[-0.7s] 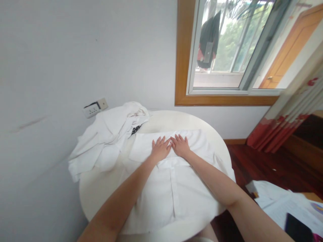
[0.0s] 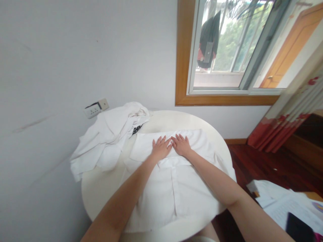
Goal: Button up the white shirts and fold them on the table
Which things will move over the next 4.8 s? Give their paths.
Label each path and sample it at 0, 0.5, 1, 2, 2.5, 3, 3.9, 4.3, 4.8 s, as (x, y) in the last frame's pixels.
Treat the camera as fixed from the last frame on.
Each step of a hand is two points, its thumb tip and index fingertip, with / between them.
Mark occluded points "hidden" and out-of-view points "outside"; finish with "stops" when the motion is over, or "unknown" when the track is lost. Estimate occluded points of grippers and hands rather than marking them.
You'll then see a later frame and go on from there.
white shirt: (174, 179) (174, 179) hidden hidden (174, 178) (172, 173) (171, 165) stops

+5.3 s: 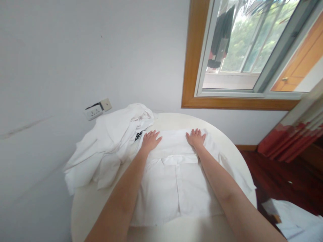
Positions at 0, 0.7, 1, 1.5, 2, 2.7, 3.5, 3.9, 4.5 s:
white shirt: (177, 173) (176, 169) (177, 169) (179, 177) (183, 189) (181, 186) (183, 164) (179, 149) (178, 149)
left hand: (161, 138)/(159, 132) (158, 135)/(159, 132) (156, 138)/(158, 133) (151, 150)/(156, 146) outside/(147, 205) (118, 237)/(140, 222) (131, 169)/(130, 163) (144, 144)/(141, 143) (140, 148)/(138, 149)
right hand: (188, 133)/(194, 130) (187, 132)/(192, 128) (195, 135)/(198, 131) (204, 150)/(201, 145) (247, 238)/(225, 194) (259, 212)/(235, 196) (245, 163)/(239, 157) (216, 140)/(216, 140) (217, 142)/(218, 144)

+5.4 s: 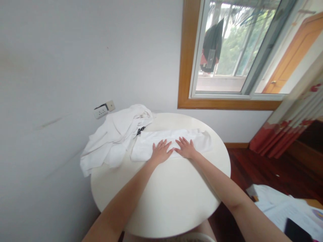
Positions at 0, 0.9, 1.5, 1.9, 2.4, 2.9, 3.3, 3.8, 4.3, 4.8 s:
white shirt: (173, 143) (172, 144) (172, 144) (172, 144) (173, 143) (180, 143) (187, 137) (192, 129) (194, 127) (196, 126)
left hand: (173, 150)/(171, 142) (154, 148)/(153, 141) (150, 148)/(147, 141) (150, 146)/(147, 140) (148, 144)/(148, 141) (165, 147)/(161, 140) (170, 139)/(168, 136) (161, 143)/(162, 137) (157, 147)/(161, 143) (156, 147)/(160, 143)
right hand: (175, 148)/(176, 141) (189, 141)/(191, 136) (195, 139)/(200, 135) (199, 138)/(205, 137) (203, 138)/(205, 137) (202, 144)/(202, 137) (190, 154)/(188, 146) (192, 141)/(192, 136) unknown

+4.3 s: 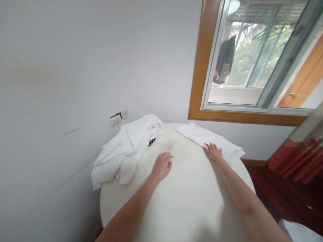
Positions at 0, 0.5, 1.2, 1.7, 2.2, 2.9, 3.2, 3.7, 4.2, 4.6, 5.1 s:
white shirt: (127, 145) (127, 145) (128, 146) (132, 148) (149, 153) (153, 154) (157, 156) (161, 166) (170, 171) (173, 176) (175, 196)
left hand: (170, 162)/(174, 157) (169, 161)/(174, 157) (140, 139)/(138, 131) (157, 149)/(161, 141) (194, 179)/(198, 169) (143, 133)/(137, 127) (153, 141)/(153, 138) (194, 172)/(194, 169) (199, 171)/(197, 169) (183, 167)/(180, 164) (197, 185)/(192, 184)

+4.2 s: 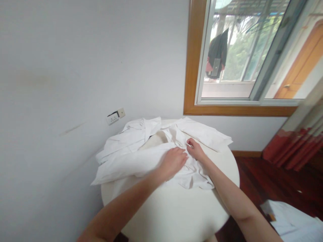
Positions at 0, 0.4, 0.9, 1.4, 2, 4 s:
white shirt: (161, 160) (165, 165) (165, 181) (167, 191) (163, 185) (163, 188)
left hand: (186, 158)/(185, 157) (173, 156)/(171, 154) (184, 170)/(181, 170) (163, 148)/(169, 147) (159, 142)/(161, 142) (167, 147)/(165, 144)
right hand: (189, 147)/(187, 145) (191, 146)/(185, 143) (184, 155)/(179, 150) (179, 161)/(174, 163) (189, 150)/(181, 149) (180, 147)/(178, 147)

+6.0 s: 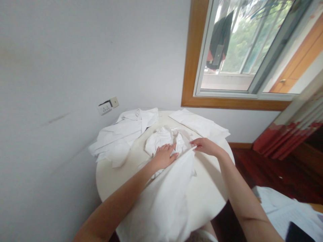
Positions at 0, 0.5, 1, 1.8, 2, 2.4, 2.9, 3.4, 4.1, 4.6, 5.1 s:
white shirt: (168, 180) (176, 176) (176, 176) (180, 171) stops
left hand: (177, 154)/(176, 145) (176, 154)/(175, 146) (175, 154)/(175, 147) (172, 151)/(173, 143) (171, 152)/(173, 144) (171, 152)/(173, 146) (170, 151)/(171, 145) (170, 151)/(174, 147) (174, 150)/(170, 156) (168, 153)/(165, 157) (167, 151)/(166, 147)
right hand: (195, 149)/(192, 149) (205, 142)/(197, 138) (196, 160)/(190, 162) (190, 143)/(190, 142) (187, 149)/(191, 147) (199, 154)/(199, 153) (212, 152)/(210, 152) (185, 139)/(189, 144) (172, 151)/(168, 150) (184, 146)/(184, 148) (194, 156)/(191, 153)

